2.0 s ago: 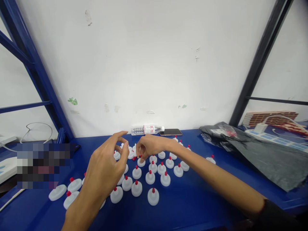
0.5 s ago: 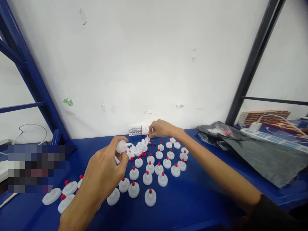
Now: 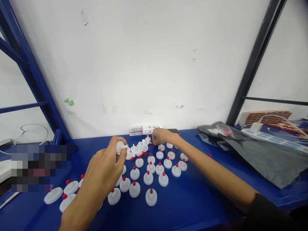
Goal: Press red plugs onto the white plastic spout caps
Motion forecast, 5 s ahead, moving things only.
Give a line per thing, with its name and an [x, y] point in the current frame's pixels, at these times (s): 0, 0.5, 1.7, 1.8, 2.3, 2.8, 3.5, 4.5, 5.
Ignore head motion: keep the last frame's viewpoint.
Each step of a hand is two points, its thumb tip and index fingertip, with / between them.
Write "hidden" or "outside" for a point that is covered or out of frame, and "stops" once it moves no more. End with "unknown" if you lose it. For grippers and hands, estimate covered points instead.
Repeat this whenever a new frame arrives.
white plastic spout cap: [121, 148] [123, 150] [153, 144] [155, 147] stops
white plastic spout cap: hidden [148, 140] [148, 140] [148, 140] [148, 140] [147, 132] [120, 145] [121, 148] [119, 145]
small red plug: hidden hidden hidden hidden hidden hidden hidden [137, 134] [127, 137]
left hand: [125, 147]/[125, 146] [135, 147]/[126, 148] [126, 142]/[124, 136] [126, 143]/[124, 137] [126, 144]/[126, 139] [129, 145]/[126, 137] [126, 143]/[125, 138] [132, 146]/[128, 139] [130, 145]/[126, 138]
right hand: [151, 143]/[151, 140] [131, 136]/[129, 135] [149, 141]/[151, 140] [150, 144]/[152, 142] [147, 137]/[146, 134] [145, 131]/[145, 130] [146, 137]/[146, 135] [139, 135]/[139, 135] [130, 139]/[128, 139]

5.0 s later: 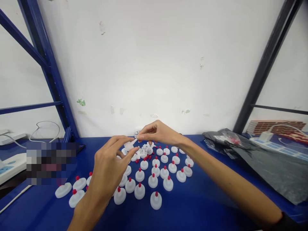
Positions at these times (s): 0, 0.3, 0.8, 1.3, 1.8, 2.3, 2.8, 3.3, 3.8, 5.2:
white plastic spout cap: [129, 146] [131, 146] [157, 136] [165, 146] stops
white plastic spout cap: hidden hidden [151, 145] [151, 145] [152, 144] [146, 146] [134, 148] [135, 148] [134, 146] [148, 136]
small red plug: [136, 138] [134, 142] hidden hidden hidden hidden hidden hidden [166, 143] [166, 143]
small red plug: hidden hidden hidden hidden hidden hidden hidden hidden [143, 129] [149, 131]
left hand: [138, 146]/[135, 139] [140, 146]/[133, 135] [133, 141]/[132, 136] [132, 143]/[134, 139] [132, 143]/[134, 139] [146, 153]/[147, 142] [139, 150]/[135, 145] [141, 148]/[137, 141] [139, 148]/[135, 141] [135, 142]/[126, 125]
right hand: [139, 140]/[136, 141] [136, 143]/[134, 144] [155, 134]/[156, 134] [159, 141]/[160, 138] [151, 145]/[151, 142] [142, 152]/[134, 132] [154, 143]/[154, 140] [152, 148]/[152, 144] [145, 129]/[142, 132] [147, 134]/[148, 134]

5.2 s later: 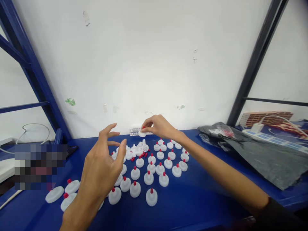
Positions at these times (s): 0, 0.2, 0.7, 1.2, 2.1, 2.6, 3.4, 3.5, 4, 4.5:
white plastic spout cap: [142, 133] [150, 138] [150, 144] [154, 144] stops
white plastic spout cap: [145, 148] [145, 148] [145, 148] [145, 148] [146, 146] [133, 147] [129, 148] stops
small red plug: [143, 129] [150, 134] [151, 138] [153, 141] [153, 141] [153, 141] [153, 141] [153, 141] [153, 141] hidden
small red plug: hidden hidden hidden hidden hidden hidden hidden hidden [135, 129] [128, 139]
left hand: [126, 141]/[116, 124] [120, 141]/[120, 131] [120, 143]/[123, 135] [121, 143]/[124, 137] [123, 143]/[126, 139] [136, 150]/[136, 138] [132, 148]/[129, 144] [132, 148]/[129, 139] [131, 146]/[128, 132] [133, 146]/[127, 127]
right hand: [141, 131]/[142, 132] [148, 137]/[149, 135] [145, 142]/[149, 140] [147, 142]/[148, 139] [145, 144]/[147, 142] [133, 144]/[136, 144] [145, 151]/[145, 147] [144, 149]/[144, 147] [137, 135]/[134, 132] [130, 142]/[129, 141]

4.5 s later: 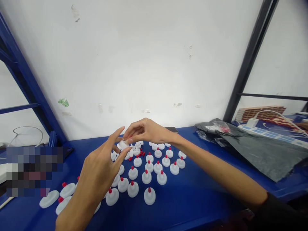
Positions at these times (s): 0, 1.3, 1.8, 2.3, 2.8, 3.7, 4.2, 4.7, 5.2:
white plastic spout cap: [123, 146] [147, 151] stops
white plastic spout cap: hidden [139, 145] [123, 143] [123, 143] [124, 145] [125, 144] [143, 152] [158, 158] [159, 160]
small red plug: [124, 139] [146, 147] stops
left hand: [129, 146]/[123, 126] [124, 143]/[123, 131] [128, 147]/[125, 136] [127, 148]/[124, 137] [127, 148]/[123, 136] [130, 147]/[125, 136] [124, 145]/[124, 135] [124, 145]/[126, 138] [126, 146]/[127, 141]
right hand: [126, 142]/[124, 141] [139, 141]/[139, 143] [130, 132]/[129, 135] [147, 158]/[145, 160] [140, 143]/[139, 146] [127, 139]/[126, 140] [157, 149]/[155, 149] [160, 157]/[157, 154] [160, 158]/[156, 156]

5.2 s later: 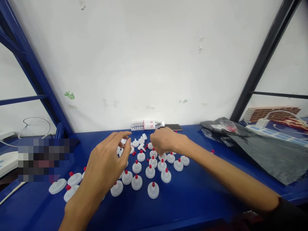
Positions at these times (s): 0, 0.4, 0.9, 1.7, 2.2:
white plastic spout cap: [141, 147] [141, 147] [141, 147] [140, 149] [130, 135]
left hand: [131, 140]/[131, 135] [131, 140]/[132, 136] [131, 141]/[133, 137] [132, 142]/[133, 139] [136, 144]/[132, 128]
right hand: [164, 154]/[160, 152] [165, 157]/[162, 153] [144, 144]/[138, 141] [142, 150]/[137, 146] [133, 137]/[136, 135]

